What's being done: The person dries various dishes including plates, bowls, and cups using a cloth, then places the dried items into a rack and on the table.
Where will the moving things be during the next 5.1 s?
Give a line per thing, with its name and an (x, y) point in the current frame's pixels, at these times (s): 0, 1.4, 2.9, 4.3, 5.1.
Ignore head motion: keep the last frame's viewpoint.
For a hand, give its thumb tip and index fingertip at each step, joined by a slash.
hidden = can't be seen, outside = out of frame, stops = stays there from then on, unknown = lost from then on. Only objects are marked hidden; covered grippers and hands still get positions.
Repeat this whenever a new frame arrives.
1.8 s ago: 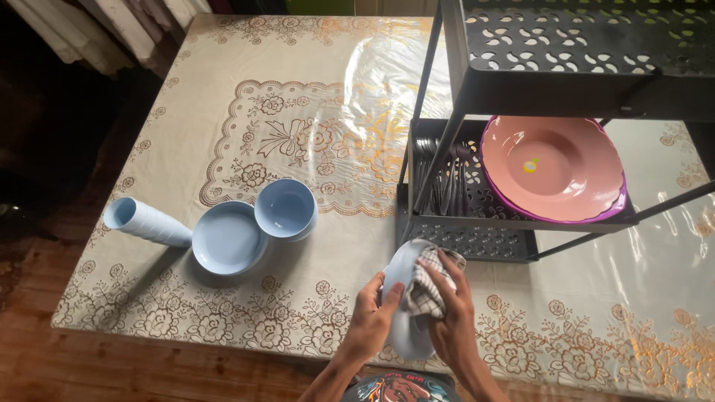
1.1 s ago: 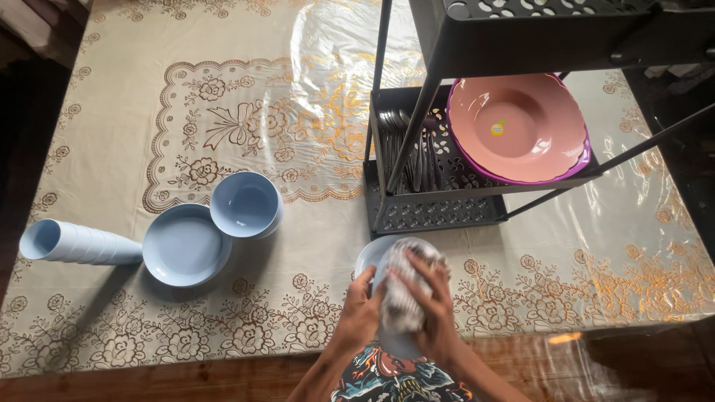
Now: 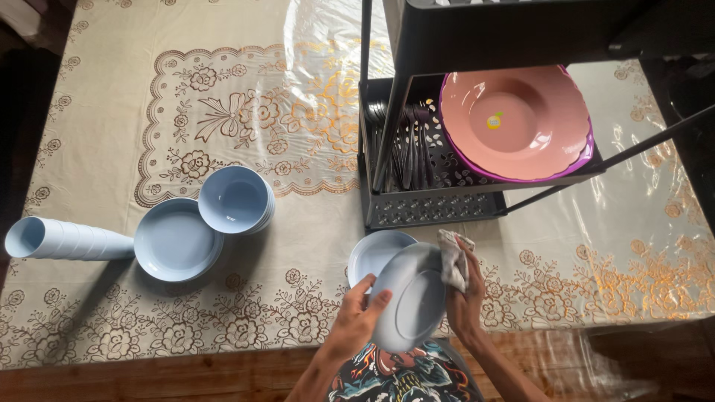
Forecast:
checkered dish cloth: (454, 261) (447, 267) (468, 258) (419, 255) (208, 278)
light blue plate: (410, 298) (394, 272) (408, 268) (379, 277) (379, 277)
left hand: (387, 290)/(392, 284) (359, 276)/(354, 269) (369, 262)/(361, 244) (182, 270)/(197, 272) (172, 280)/(181, 291)
right hand: (442, 273)/(446, 248) (433, 280)/(439, 268) (464, 280)/(465, 249) (417, 259)/(419, 248) (187, 275)/(201, 270)

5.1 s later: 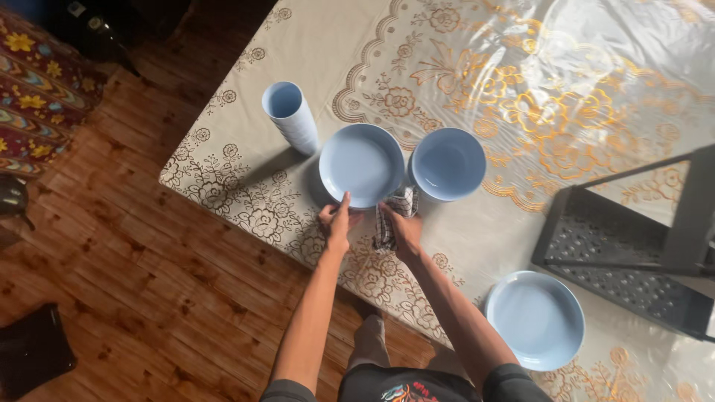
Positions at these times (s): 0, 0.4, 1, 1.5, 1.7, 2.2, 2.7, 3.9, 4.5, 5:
checkered dish cloth: (393, 218) (391, 207) (535, 352) (670, 392) (690, 395) outside outside outside outside outside
light blue plate: (361, 165) (360, 181) (479, 299) (609, 339) (625, 346) (683, 367) outside outside outside (684, 373)
left hand: (348, 195)/(343, 206) (349, 218)/(337, 222) (445, 286)/(445, 259) (601, 335)/(598, 317) (625, 343)/(622, 330) (698, 365)/(707, 346) outside outside outside outside
right hand: (381, 205)/(386, 205) (375, 211)/(387, 209) (508, 344)/(519, 341) (648, 387)/(646, 387) (670, 395)/(677, 389) outside outside outside outside outside

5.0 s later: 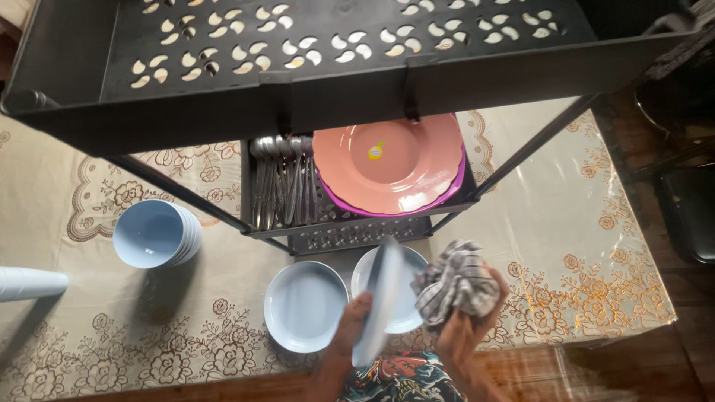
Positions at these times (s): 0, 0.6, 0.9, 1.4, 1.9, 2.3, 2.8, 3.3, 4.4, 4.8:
checkered dish cloth: (456, 284) (415, 298) (380, 314) (374, 338) (388, 342) (418, 313) (517, 286) (532, 274) (395, 334) (416, 299)
light blue plate: (380, 301) (384, 308) (396, 332) (386, 295) (391, 299) (396, 293) (452, 293) (487, 297) (477, 294) (477, 294)
left hand: (372, 293)/(392, 294) (340, 306)/(383, 298) (355, 306)/(376, 295) (335, 297)/(356, 281) (352, 305)/(371, 289) (406, 325)/(412, 317) (466, 343)/(470, 326) (366, 278)/(357, 257) (366, 290)/(366, 277) (351, 285)/(349, 272)
right hand: (465, 293)/(486, 273) (411, 312)/(408, 289) (378, 343)/(360, 336) (356, 369)/(344, 364) (370, 364)/(371, 341) (419, 309)/(414, 278) (494, 287)/(507, 271) (523, 276)/(523, 259) (390, 344)/(368, 327) (414, 310)/(403, 290)

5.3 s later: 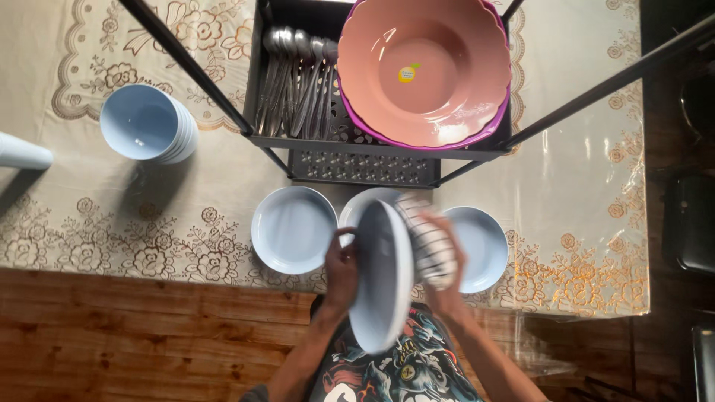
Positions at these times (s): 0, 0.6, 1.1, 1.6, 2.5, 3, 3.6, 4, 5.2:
checkered dish cloth: (429, 243) (388, 226) (367, 219) (348, 245) (423, 299) (447, 291) (484, 280) (565, 278) (390, 230)
light blue plate: (381, 276) (358, 292) (348, 271) (378, 245) (411, 248) (407, 254) (448, 228) (478, 255) (478, 255)
light blue plate: (360, 209) (360, 209) (360, 209) (360, 209) (360, 209) (360, 209) (360, 209) (360, 209) (387, 210)
left hand: (354, 238)/(356, 230) (326, 267)/(362, 261) (305, 216)/(332, 220) (323, 214)/(350, 213) (382, 245)/(403, 229) (374, 252)/(392, 236) (475, 252)/(473, 232) (461, 308)/(485, 292) (371, 226)/(358, 210)
right hand: (409, 258)/(413, 226) (371, 235)/(388, 203) (345, 248)/(355, 198) (335, 266)/(333, 226) (399, 326)/(401, 275) (425, 317)/(431, 268) (482, 263)/(469, 251) (575, 268)/(565, 259) (385, 248)/(389, 208)

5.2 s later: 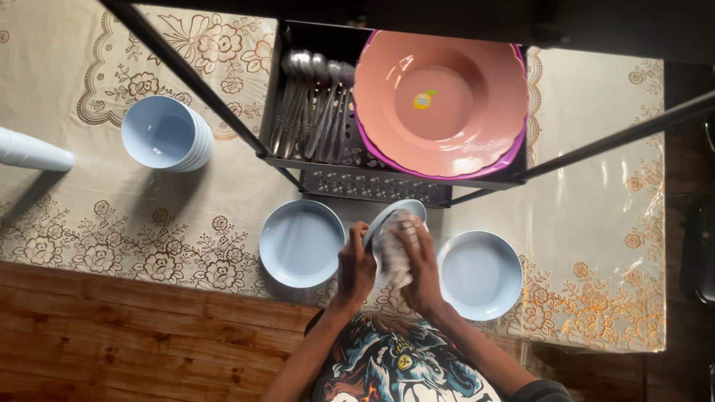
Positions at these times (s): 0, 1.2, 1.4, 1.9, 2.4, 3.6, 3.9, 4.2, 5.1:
checkered dish cloth: (395, 248) (358, 262) (364, 225) (373, 241) (411, 246) (439, 274) (443, 253) (402, 303) (357, 259)
light blue plate: (393, 232) (372, 230) (377, 243) (379, 238) (406, 262) (409, 286) (415, 293) (411, 251) (345, 264)
left hand: (376, 241)/(365, 225) (322, 228)/(324, 216) (327, 228)/(330, 215) (331, 228)/(332, 213) (365, 244)/(365, 230) (385, 300)/(397, 289) (376, 281)/(395, 274) (365, 281)/(380, 268) (301, 254)/(330, 255)
right hand: (390, 266)/(396, 226) (339, 290)/(337, 240) (353, 256)/(352, 206) (365, 255)/(355, 234) (399, 271)/(396, 245) (413, 300)/(425, 253) (433, 290)/(427, 233) (391, 322)/(374, 317) (339, 280)/(337, 235)

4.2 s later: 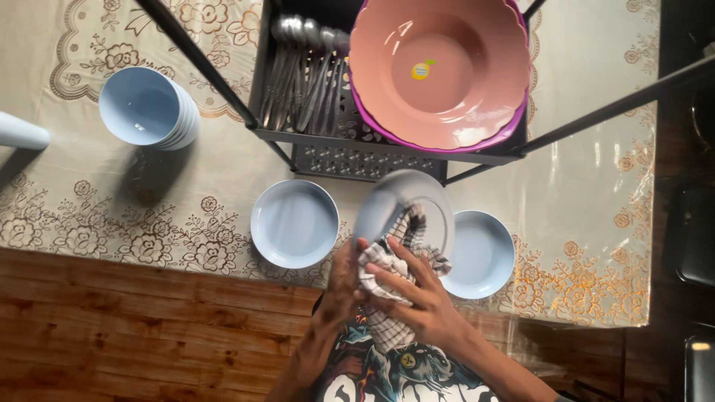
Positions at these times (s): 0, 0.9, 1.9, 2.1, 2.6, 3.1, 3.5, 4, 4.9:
checkered dish cloth: (395, 279) (292, 226) (366, 212) (440, 256) (560, 269) (583, 247) (575, 252) (499, 238) (394, 196)
light blue plate: (294, 223) (294, 223) (294, 223) (294, 223) (294, 223) (294, 223) (294, 223) (294, 223) (305, 234)
light blue plate: (404, 229) (317, 239) (345, 230) (391, 228) (496, 244) (503, 257) (477, 252) (409, 233) (377, 218)
left hand: (358, 259)/(373, 246) (293, 231)/(322, 234) (362, 246)/(362, 240) (419, 266)/(407, 250) (506, 304)/(511, 274) (453, 244)/(444, 220) (426, 239)/(423, 229) (364, 235)/(357, 216) (241, 225)/(240, 206)
right hand: (384, 299)/(367, 293) (332, 257)/(330, 211) (375, 243)/(382, 208) (438, 252)/(421, 249) (521, 271)/(510, 260) (531, 248)/(537, 237) (554, 247)/(554, 245) (473, 249)/(491, 221) (323, 220)/(331, 195)

